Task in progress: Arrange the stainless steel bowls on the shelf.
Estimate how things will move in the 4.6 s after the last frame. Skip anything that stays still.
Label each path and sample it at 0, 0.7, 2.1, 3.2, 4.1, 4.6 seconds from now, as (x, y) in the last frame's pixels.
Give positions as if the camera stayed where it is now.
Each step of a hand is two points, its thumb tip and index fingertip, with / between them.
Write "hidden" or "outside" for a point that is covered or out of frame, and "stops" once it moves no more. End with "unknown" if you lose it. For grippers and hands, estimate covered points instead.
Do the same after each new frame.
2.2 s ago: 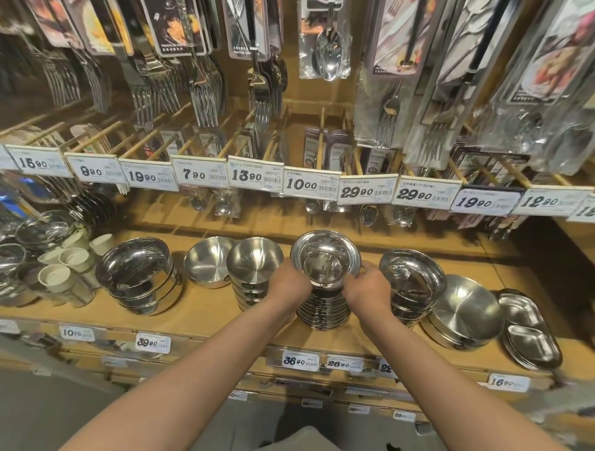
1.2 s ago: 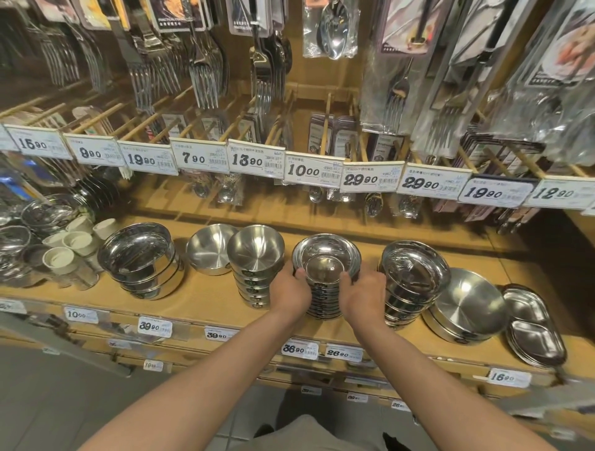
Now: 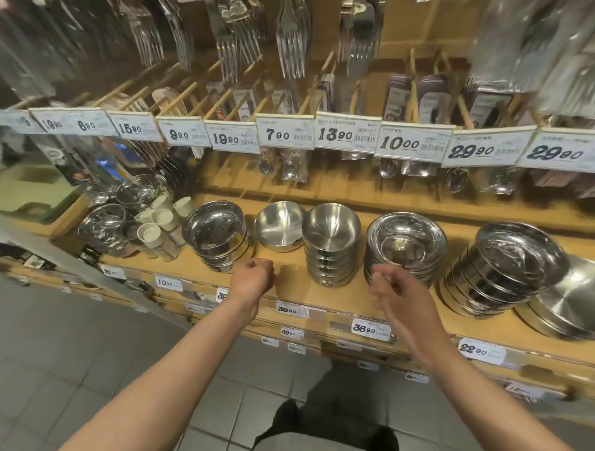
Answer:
wide brushed steel bowl: (280, 226) (283, 223) (379, 240) outside (572, 280) (574, 284)
left hand: (270, 268)/(272, 267) (282, 243)/(285, 243) (328, 263)/(337, 261) outside (583, 327)/(593, 300) (594, 328)/(593, 307)
right hand: (372, 275)/(367, 270) (362, 296)/(353, 300) (520, 345)/(497, 340) outside outside outside

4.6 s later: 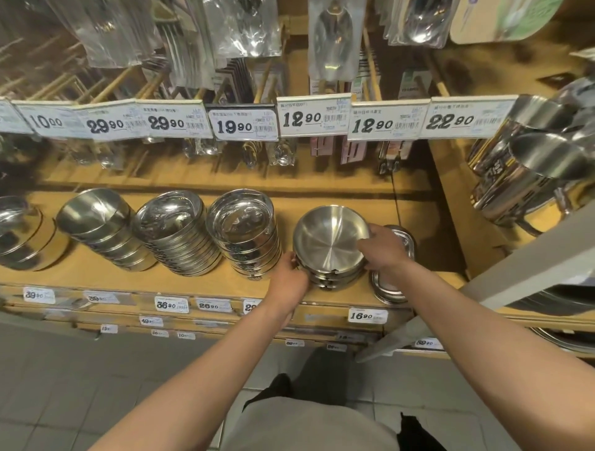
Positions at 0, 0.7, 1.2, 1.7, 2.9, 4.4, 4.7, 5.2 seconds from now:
short stack of large polished steel bowls: (23, 233) (23, 233) (23, 233) (23, 233) (23, 233) (87, 197) (97, 191) (96, 186)
left hand: (313, 274)/(311, 256) (298, 248)/(302, 234) (296, 249)/(302, 232) (269, 274)/(280, 273) outside (58, 187)/(69, 196) (71, 181)/(82, 188) (37, 212)/(43, 214)
right hand: (359, 243)/(352, 233) (364, 248)/(360, 239) (363, 249)/(362, 237) (369, 244)/(370, 236) (23, 299)/(28, 305) (96, 200)/(71, 197) (100, 194)/(87, 189) (60, 220)/(48, 223)

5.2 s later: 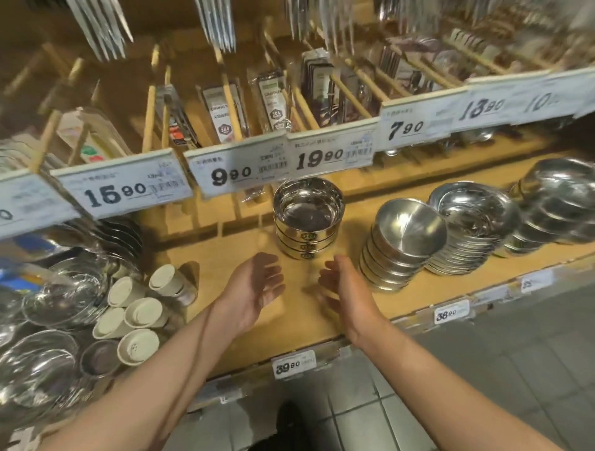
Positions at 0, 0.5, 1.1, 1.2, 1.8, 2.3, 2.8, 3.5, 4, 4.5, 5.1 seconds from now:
wide brushed steel bowl: (588, 192) (588, 192) (588, 192) (588, 192) (588, 192) (591, 192) (587, 201) outside outside outside (251, 354)
stack of wide brushed steel bowls: (563, 215) (563, 215) (563, 215) (563, 215) (563, 215) (566, 214) (565, 223) outside outside outside (268, 365)
left hand: (273, 261)/(278, 262) (507, 343)/(504, 350) outside outside outside (563, 203)/outside (565, 215)/outside outside outside outside (197, 408)/(226, 385)
right hand: (337, 256)/(320, 265) outside outside outside outside outside outside outside outside outside (289, 313)/(269, 333)

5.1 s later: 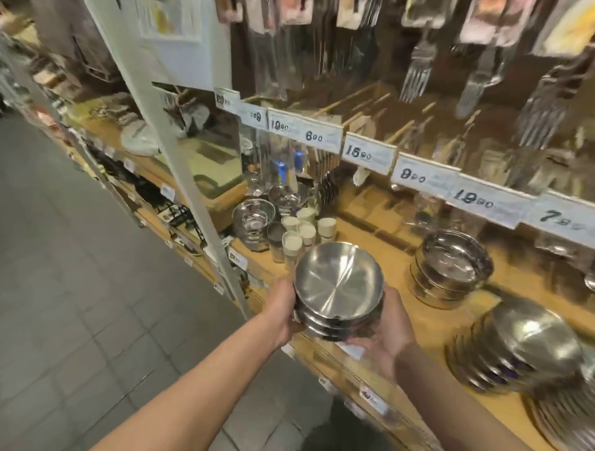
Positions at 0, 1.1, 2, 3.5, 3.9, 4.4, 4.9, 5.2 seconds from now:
stack of shallow rimmed steel bowls: (567, 409) (567, 409) (567, 409) outside outside outside outside outside
wide brushed steel bowl: (338, 281) (352, 259) stops
stack of wide brushed steel bowls: (337, 303) (347, 276) (353, 281) stops
left hand: (299, 273)/(315, 282) (329, 243)/(341, 254) (383, 343)/(388, 352) (552, 399)/outside (555, 402)/(593, 423) (567, 377)/(591, 408) (570, 390)/outside outside
right hand: (376, 279)/(355, 284) (380, 278)/(362, 274) (489, 408)/(465, 398) outside outside outside outside outside

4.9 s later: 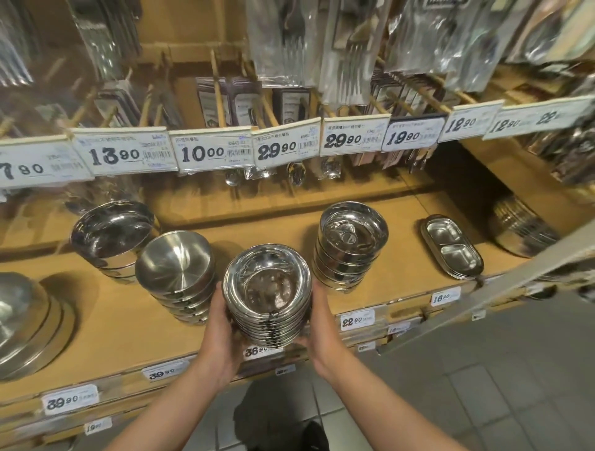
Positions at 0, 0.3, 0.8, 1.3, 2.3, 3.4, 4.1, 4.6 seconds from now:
stack of shallow rimmed steel bowls: (268, 294) (277, 307) (361, 332) (439, 293) (407, 242) stops
left hand: (225, 279)/(256, 284) (228, 283)/(261, 284) (319, 302)/(363, 308) (415, 261)/(452, 276) (391, 228)/(407, 230) (364, 290)/(375, 293) (190, 370)/(208, 367) (169, 350)/(185, 347)
right hand: (313, 276)/(290, 276) (324, 293)/(299, 291) (422, 330)/(384, 322) (507, 280)/(463, 276) (448, 227)/(421, 230) (456, 266)/(433, 279) (340, 312)/(328, 334) (338, 310)/(319, 326)

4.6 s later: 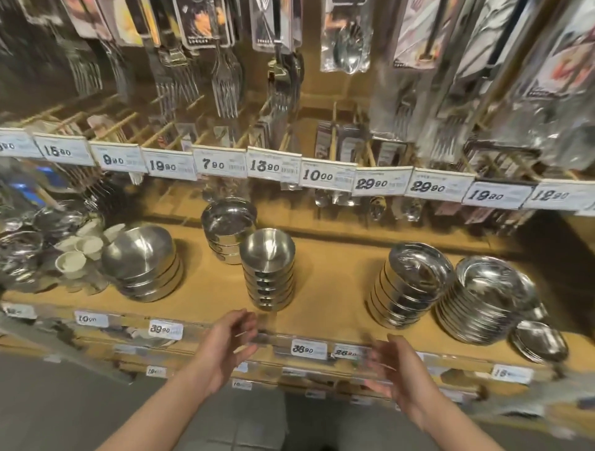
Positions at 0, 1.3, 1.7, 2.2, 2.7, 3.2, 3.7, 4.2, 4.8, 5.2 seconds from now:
tall stack of deep polished steel bowls: (410, 284) (412, 280) (407, 282) (364, 301) (249, 325) (196, 285) (205, 270) stops
left hand: (246, 314)/(256, 317) (385, 254)/(394, 269) (375, 261)/(392, 271) (335, 277)/(350, 288) (214, 300)/(240, 309) (158, 260)/(191, 272) (175, 251)/(201, 260) (177, 254)/(199, 262) (167, 294)/(176, 305) (229, 323)/(237, 326)
right hand: (387, 336)/(366, 346) (449, 273)/(415, 275) (445, 272)/(411, 273) (396, 291)/(371, 288) (283, 307)/(267, 300) (229, 263)/(214, 271) (232, 264)/(219, 257) (233, 259)/(227, 258) (265, 289)/(251, 297) (318, 299)/(304, 310)

